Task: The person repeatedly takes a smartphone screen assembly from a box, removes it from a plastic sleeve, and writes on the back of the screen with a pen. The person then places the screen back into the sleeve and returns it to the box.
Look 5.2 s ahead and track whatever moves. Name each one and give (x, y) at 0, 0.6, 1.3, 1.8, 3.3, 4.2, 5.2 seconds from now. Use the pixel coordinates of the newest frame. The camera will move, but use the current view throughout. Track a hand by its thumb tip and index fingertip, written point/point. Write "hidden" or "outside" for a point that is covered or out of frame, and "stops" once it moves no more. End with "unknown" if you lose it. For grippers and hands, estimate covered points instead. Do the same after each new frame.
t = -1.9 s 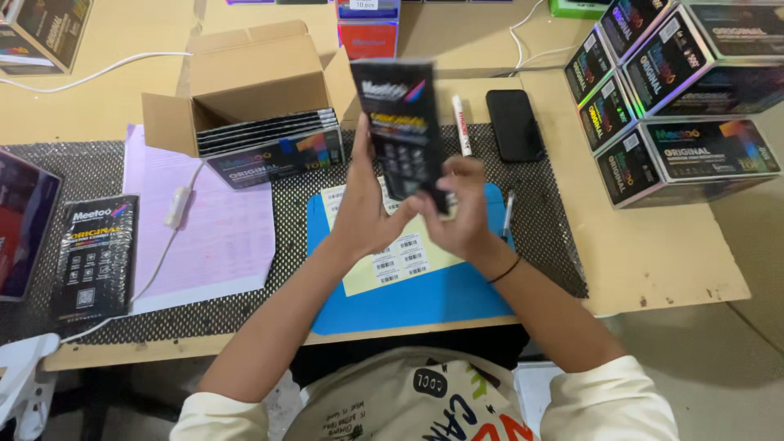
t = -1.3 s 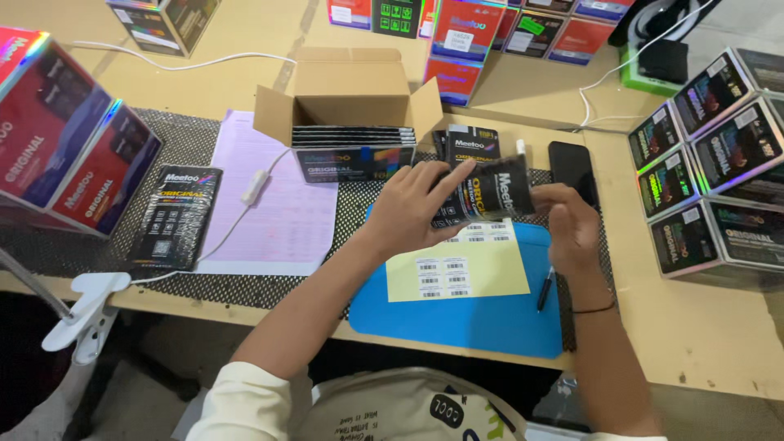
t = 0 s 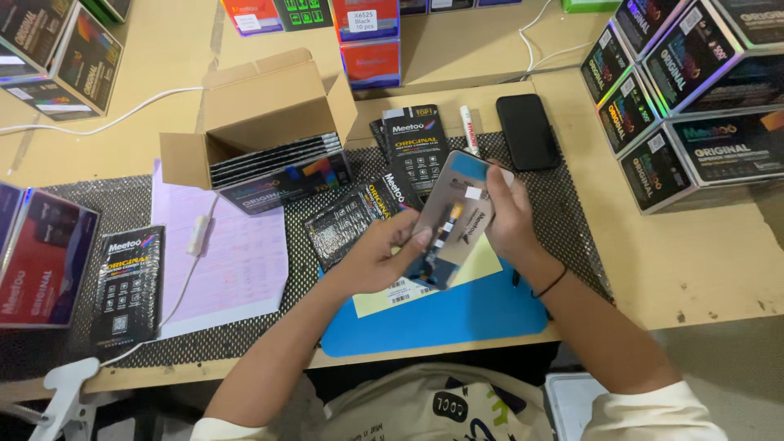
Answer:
phone screen assembly with flex cable: (456, 220) (432, 163) (454, 139) (442, 153) (522, 108) (433, 160) (404, 199)
left hand: (430, 238)/(424, 247) (441, 258)/(434, 205) (430, 243)/(450, 239) (438, 250)/(443, 231) (437, 259)/(444, 242) (439, 282)/(435, 261) (384, 220)/(388, 209)
right hand: (495, 173)/(479, 196) (450, 223)/(433, 197) (460, 211)/(451, 200) (458, 216)/(450, 202) (517, 149)/(517, 142) (446, 207)/(440, 198) (422, 231)/(420, 187)

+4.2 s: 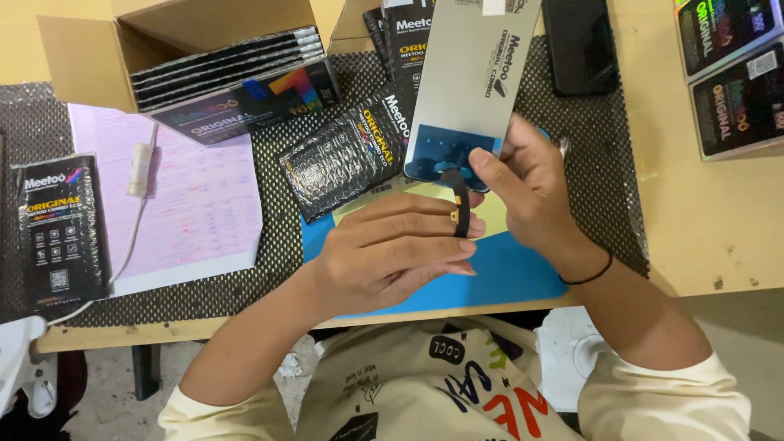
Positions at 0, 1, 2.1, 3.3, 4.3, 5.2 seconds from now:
phone screen assembly with flex cable: (469, 80) (420, 139) (496, 107) (435, 19) (401, 85) (438, 158)
left hand: (469, 269)/(468, 245) (393, 174)/(398, 157) (448, 199)/(441, 145) (392, 181)/(332, 57) (354, 153)/(341, 54) (352, 112)/(370, 118)
right hand: (477, 150)/(466, 135) (441, 183)/(441, 119) (609, 44)/(601, 61) (649, 131)/(628, 105) (549, 118)/(550, 130) (564, 97)/(572, 134)

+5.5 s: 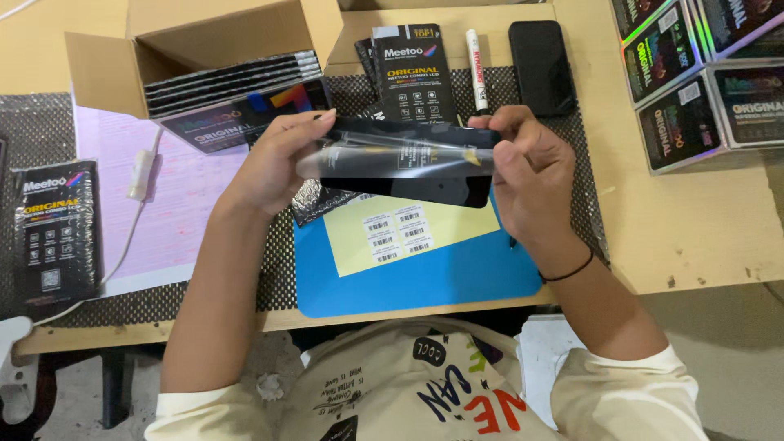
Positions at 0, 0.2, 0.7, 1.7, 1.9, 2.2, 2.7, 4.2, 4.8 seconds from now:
phone screen assembly with flex cable: (407, 163) (404, 161) (405, 159) (404, 119) (414, 111) (410, 99) (427, 106) (463, 191) (361, 118)
left hand: (336, 115)/(356, 121) (335, 111)/(356, 117) (344, 112)/(362, 143) (338, 102)/(366, 101) (340, 110)/(366, 99) (335, 114)/(361, 100) (366, 143)/(392, 127) (429, 217)/(458, 197) (359, 134)/(359, 120)
right hand: (499, 142)/(513, 168) (494, 149)/(508, 167) (506, 133)/(518, 159) (517, 100)/(511, 123) (526, 86)/(514, 100) (468, 133)/(470, 112) (410, 183)/(393, 153) (479, 136)/(495, 140) (410, 244)/(407, 243)

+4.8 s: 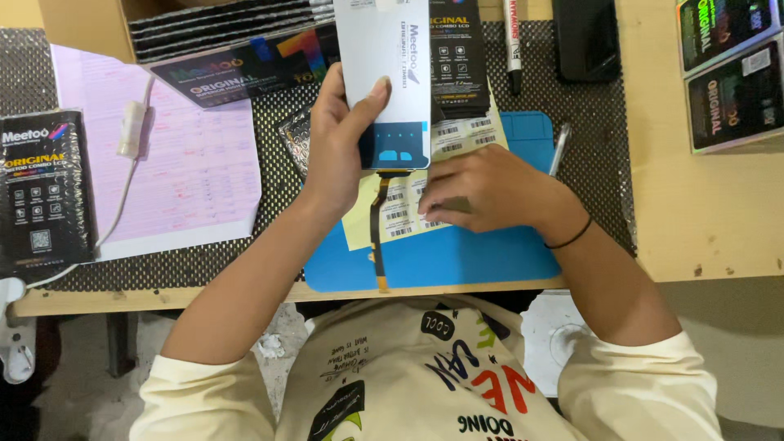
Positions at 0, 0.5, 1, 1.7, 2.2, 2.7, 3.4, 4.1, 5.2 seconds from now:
phone screen assembly with flex cable: (386, 67) (395, 66) (396, 68) (396, 62) (398, 63) (440, 88) (469, 121) (416, 115) (439, 234)
black and clear ballpoint pen: (559, 152) (559, 152) (559, 152) (559, 152) (559, 152) (559, 152) (559, 152) (559, 152) (632, 264)
small white barcode sticker: hidden hidden hidden hidden (436, 187) (491, 146) (470, 116) (431, 116) (446, 237)
left hand: (384, 86)/(382, 69) (391, 91)/(392, 70) (394, 94)/(393, 62) (393, 91)/(392, 63) (398, 93)/(392, 65) (433, 134)/(427, 97) (469, 167)/(460, 133) (408, 82)/(417, 107) (478, 253)/(450, 232)
right hand: (429, 215)/(424, 214) (429, 206)/(429, 216) (429, 215)/(425, 218) (438, 223)/(425, 219) (451, 217)/(446, 217) (496, 136)/(480, 133) (474, 114)/(531, 74) (518, 123)/(510, 92) (561, 240)/(581, 243)

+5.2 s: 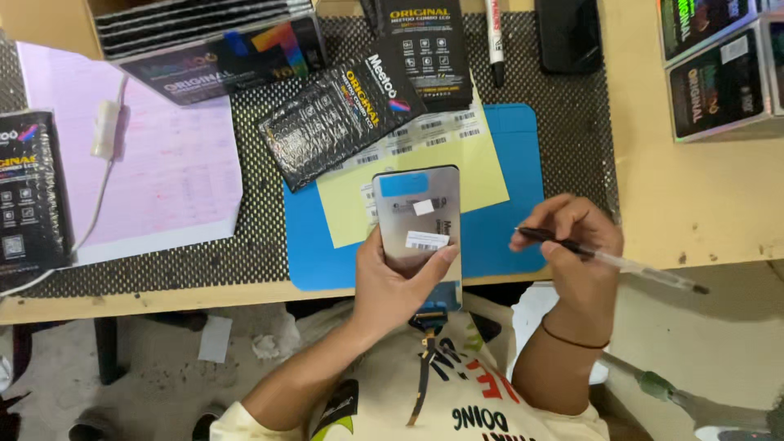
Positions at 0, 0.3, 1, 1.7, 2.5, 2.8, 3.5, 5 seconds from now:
black Meetoo bubble sleeve: (342, 114) (342, 114) (342, 114) (342, 114) (342, 114) (342, 114) (342, 114) (325, 135)
phone screen assembly with flex cable: (420, 239) (404, 234) (396, 233) (395, 236) (400, 241) (398, 238) (394, 239) (505, 33)
black and clear ballpoint pen: (610, 260) (518, 292) (486, 274) (485, 273) (490, 278) (483, 279) (492, 191) (568, 182)
small white barcode sticker: (426, 241) (414, 236) (409, 238) (408, 240) (412, 245) (410, 243) (405, 239) (521, 31)
left hand: (459, 255)/(431, 236) (402, 242)/(410, 236) (400, 247)/(397, 249) (401, 248)/(397, 251) (401, 254)/(399, 261) (399, 248)/(398, 256) (390, 248)/(395, 231) (391, 155)/(355, 53)
right hand: (541, 239)/(561, 241) (443, 260)/(466, 274) (437, 232)/(449, 268) (441, 231)/(447, 264) (455, 238)/(456, 272) (449, 233)/(452, 269) (496, 201)/(500, 170) (570, 14)/outside

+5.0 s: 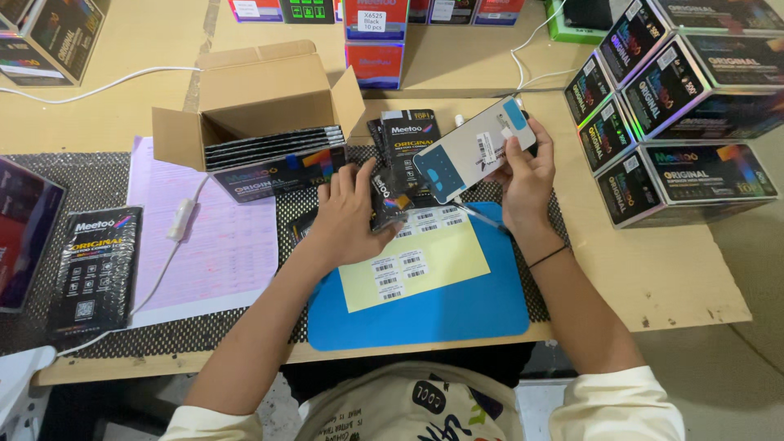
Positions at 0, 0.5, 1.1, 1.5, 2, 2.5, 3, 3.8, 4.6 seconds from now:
black Meetoo bubble sleeve: (349, 213) (359, 213) (386, 204) (298, 110) (309, 131) hidden hidden hidden hidden
phone screen assembly with flex cable: (474, 149) (458, 154) hidden hidden hidden hidden hidden hidden hidden
small white barcode sticker: (485, 148) (468, 157) hidden hidden hidden hidden hidden hidden hidden
black Meetoo bubble sleeve: (410, 145) (410, 145) (410, 145) (410, 145) (432, 157) (380, 166) (383, 198) (372, 194) (349, 206)
phone screen assembly with flex cable: hidden hidden hidden hidden hidden hidden hidden (491, 153) (415, 173)
left hand: (396, 229)/(372, 160) (428, 232)/(382, 158) (392, 195)/(382, 153) (240, 118)/(251, 104) (302, 112)/(292, 98) (400, 212)/(357, 133) (410, 230)/(399, 166) (399, 226)/(380, 171) (413, 220)/(414, 195)
right hand: (515, 139)/(532, 120) (503, 150)/(526, 126) (434, 201)/(435, 175) (450, 178)/(452, 148) (449, 175)/(457, 171) (400, 237)/(399, 220) (454, 197)/(444, 191) (554, 133)/(540, 140) (424, 225)/(408, 215)

